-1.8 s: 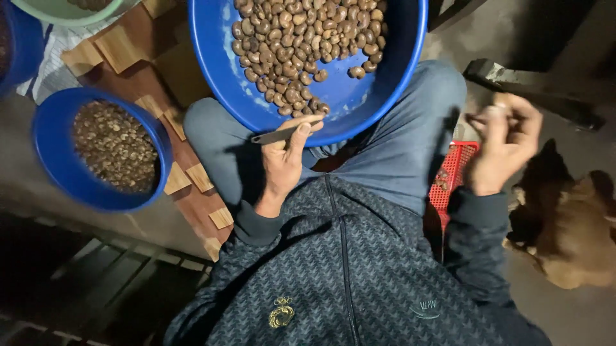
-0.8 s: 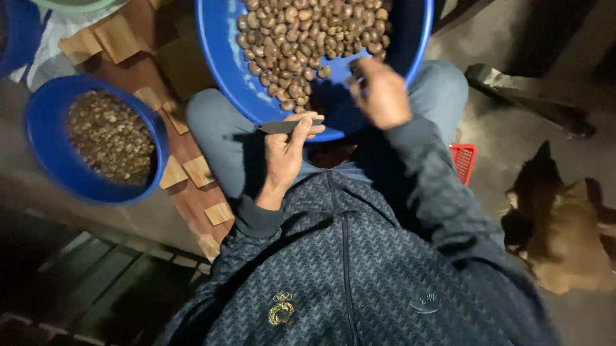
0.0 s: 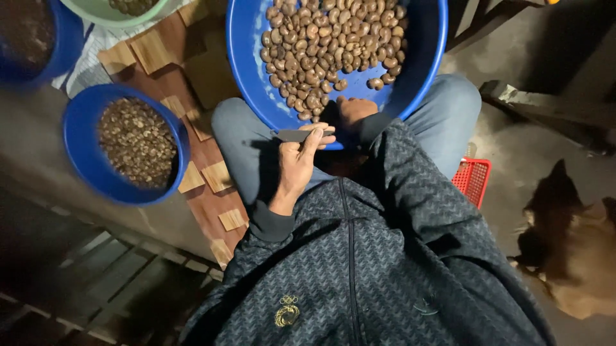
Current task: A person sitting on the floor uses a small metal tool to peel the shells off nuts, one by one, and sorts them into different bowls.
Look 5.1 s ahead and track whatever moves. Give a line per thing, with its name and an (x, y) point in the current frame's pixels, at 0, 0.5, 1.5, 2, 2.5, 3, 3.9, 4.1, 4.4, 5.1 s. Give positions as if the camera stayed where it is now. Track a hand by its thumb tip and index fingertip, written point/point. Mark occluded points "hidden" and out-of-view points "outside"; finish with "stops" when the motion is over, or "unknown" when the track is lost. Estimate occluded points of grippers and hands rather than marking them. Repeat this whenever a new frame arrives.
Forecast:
small metal peeling knife: (299, 136) (291, 139) (303, 156) (301, 157) (302, 152) (303, 153) (302, 147) (299, 146) stops
brown cashew nut: hidden (340, 109) (351, 131) (350, 131) (347, 131) (349, 131) (350, 131) (350, 130) (349, 129) (345, 133)
left hand: (318, 131)/(327, 127) (310, 130)/(321, 123) (337, 145)/(344, 136) (336, 143)/(344, 135) (332, 137)/(342, 129) (336, 143)/(347, 137) (334, 145)/(344, 139) (329, 140)/(341, 134) (332, 142)/(341, 134) (322, 136)/(334, 127)
right hand: (347, 110)/(341, 102) (342, 115)/(339, 112) (356, 138)/(345, 125) (355, 140)/(347, 123) (351, 144)/(347, 121) (347, 149)/(352, 121) (348, 148)/(354, 120) (352, 144)/(352, 121) (359, 138)/(349, 125) (355, 141)/(344, 122)

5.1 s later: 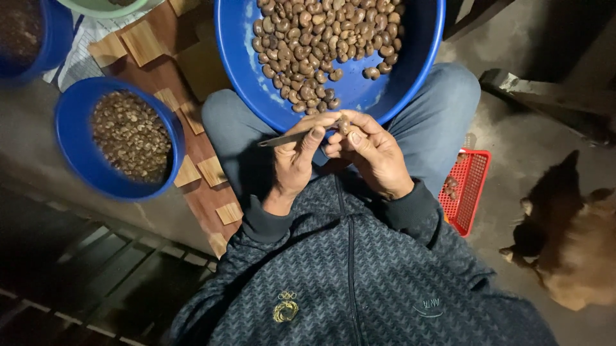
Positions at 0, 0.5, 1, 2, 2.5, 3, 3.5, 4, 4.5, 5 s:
small metal peeling knife: (293, 137) (293, 136) (290, 139) (302, 130) (306, 137) stops
left hand: (319, 127)/(332, 119) (316, 127)/(330, 118) (322, 129)/(330, 125) (327, 125)/(334, 121) (333, 128)/(342, 123) (332, 134)/(343, 129) (334, 128)/(340, 121) stops
right hand: (355, 133)/(343, 114) (351, 134)/(345, 112) (342, 139)/(342, 115) (351, 126)/(348, 105) (339, 134)/(346, 111) (335, 139)/(344, 116) (349, 129)/(352, 117) (353, 126)/(353, 115) (350, 130)/(351, 112) (344, 130)/(348, 111)

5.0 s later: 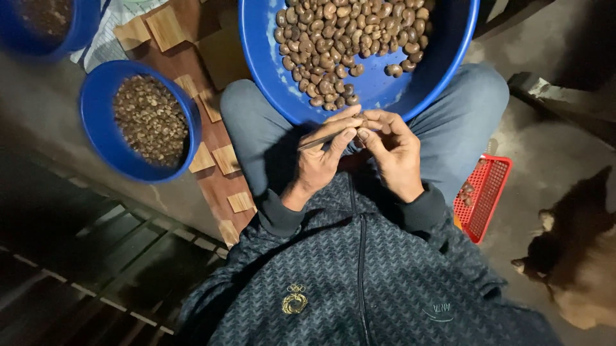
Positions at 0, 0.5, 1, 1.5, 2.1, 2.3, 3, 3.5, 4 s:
small metal peeling knife: (325, 138) (328, 138) (325, 137) (327, 138) (318, 130) (323, 130) (314, 128) (301, 123) (309, 128)
brown cashew nut: (360, 119) (361, 120) (362, 120) (363, 121) (556, 129) (498, 192) hidden hidden hidden
left hand: (354, 129)/(363, 122) (357, 131)/(364, 124) (355, 129)/(363, 121) (355, 130)/(365, 122) (343, 127)/(351, 119) (343, 125)/(352, 124) (333, 123)/(342, 119) (321, 121)/(329, 119) (329, 123)/(338, 122)
right hand: (361, 131)/(366, 113) (362, 131)/(367, 114) (360, 132)/(365, 114) (362, 132)/(368, 115) (565, 129)/(585, 120) (512, 179)/(516, 183) (564, 96)/(574, 85) (398, 75)/(393, 64) (392, 76)/(389, 66)

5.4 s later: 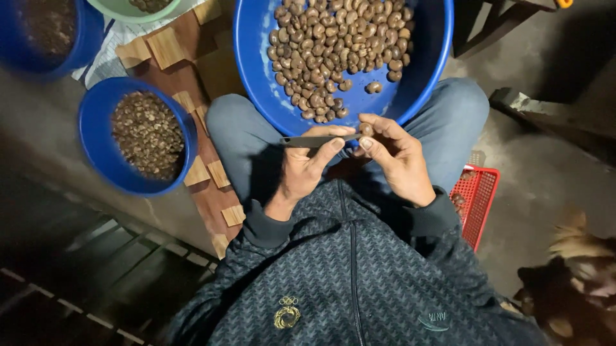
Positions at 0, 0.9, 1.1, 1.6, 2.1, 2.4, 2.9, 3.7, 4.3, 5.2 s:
small metal peeling knife: (316, 141) (306, 135) stops
brown cashew nut: (366, 130) (354, 130) (358, 131) (352, 129) (355, 129) (352, 131) (355, 131) (362, 131) (360, 130) (352, 134)
left hand: (342, 141)/(345, 133) (331, 131)/(336, 119) (332, 134)/(337, 123) (331, 132)/(337, 124) (336, 129)/(343, 125) (336, 130)/(343, 127) (334, 128)/(341, 124) (333, 134)/(341, 127) (330, 129)/(337, 125) (335, 129)/(340, 123)
right hand: (362, 141)/(361, 119) (355, 138)/(355, 120) (357, 139)/(357, 121) (351, 140)/(352, 120) (351, 139)/(354, 117) (347, 140)/(352, 119) (351, 141)/(356, 120) (355, 138)/(368, 124) (357, 138)/(364, 123) (348, 143)/(350, 129)

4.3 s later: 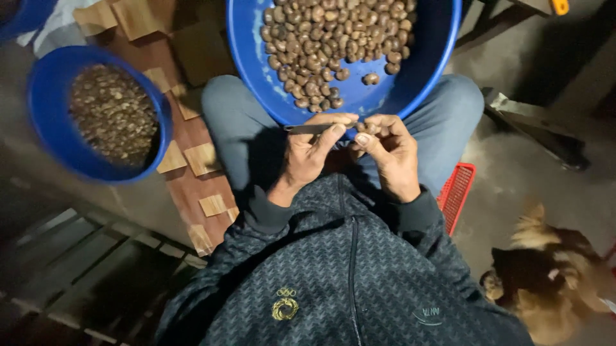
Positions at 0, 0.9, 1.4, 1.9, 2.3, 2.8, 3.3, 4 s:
small metal peeling knife: (316, 129) (318, 130) (326, 137) (322, 131) stops
left hand: (341, 126)/(347, 122) (346, 126)/(351, 120) (358, 134)/(362, 124) (351, 129)/(354, 117) (345, 126)/(349, 115) (345, 124)/(353, 117) stops
right hand: (362, 136)/(370, 121) (354, 140)/(356, 127) (359, 135)/(360, 123) (368, 130)/(368, 114) (371, 129)/(371, 112) (371, 129)/(373, 111) (381, 126)/(371, 108) (373, 129)/(370, 110)

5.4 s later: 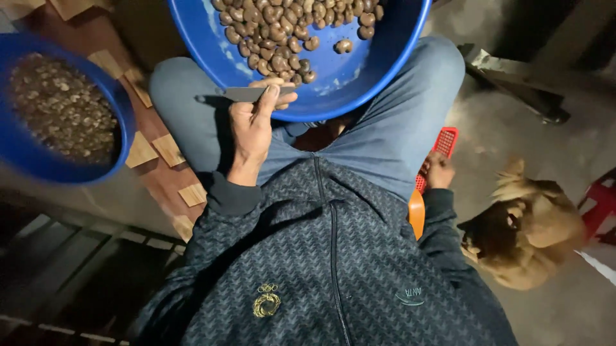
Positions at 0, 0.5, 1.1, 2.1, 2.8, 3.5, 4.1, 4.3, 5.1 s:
small metal peeling knife: (253, 93) (257, 92) (257, 94) (270, 97) (282, 116) (279, 114) (287, 123) stops
brown cashew nut: (344, 46) (344, 46) hidden (342, 109) (329, 101) (325, 102) (326, 104) stops
left hand: (274, 91)/(281, 83) (276, 89)/(287, 85) (275, 93)/(283, 86) (280, 92)/(298, 87) (304, 110)/(316, 103) (302, 107)/(314, 101) (317, 113)/(324, 108) stops
right hand: (432, 155)/(430, 156) (494, 104)/(502, 98) (338, 43)/(334, 28) (340, 113)/(340, 101) (323, 115)/(329, 88) (317, 119)/(327, 91) stops

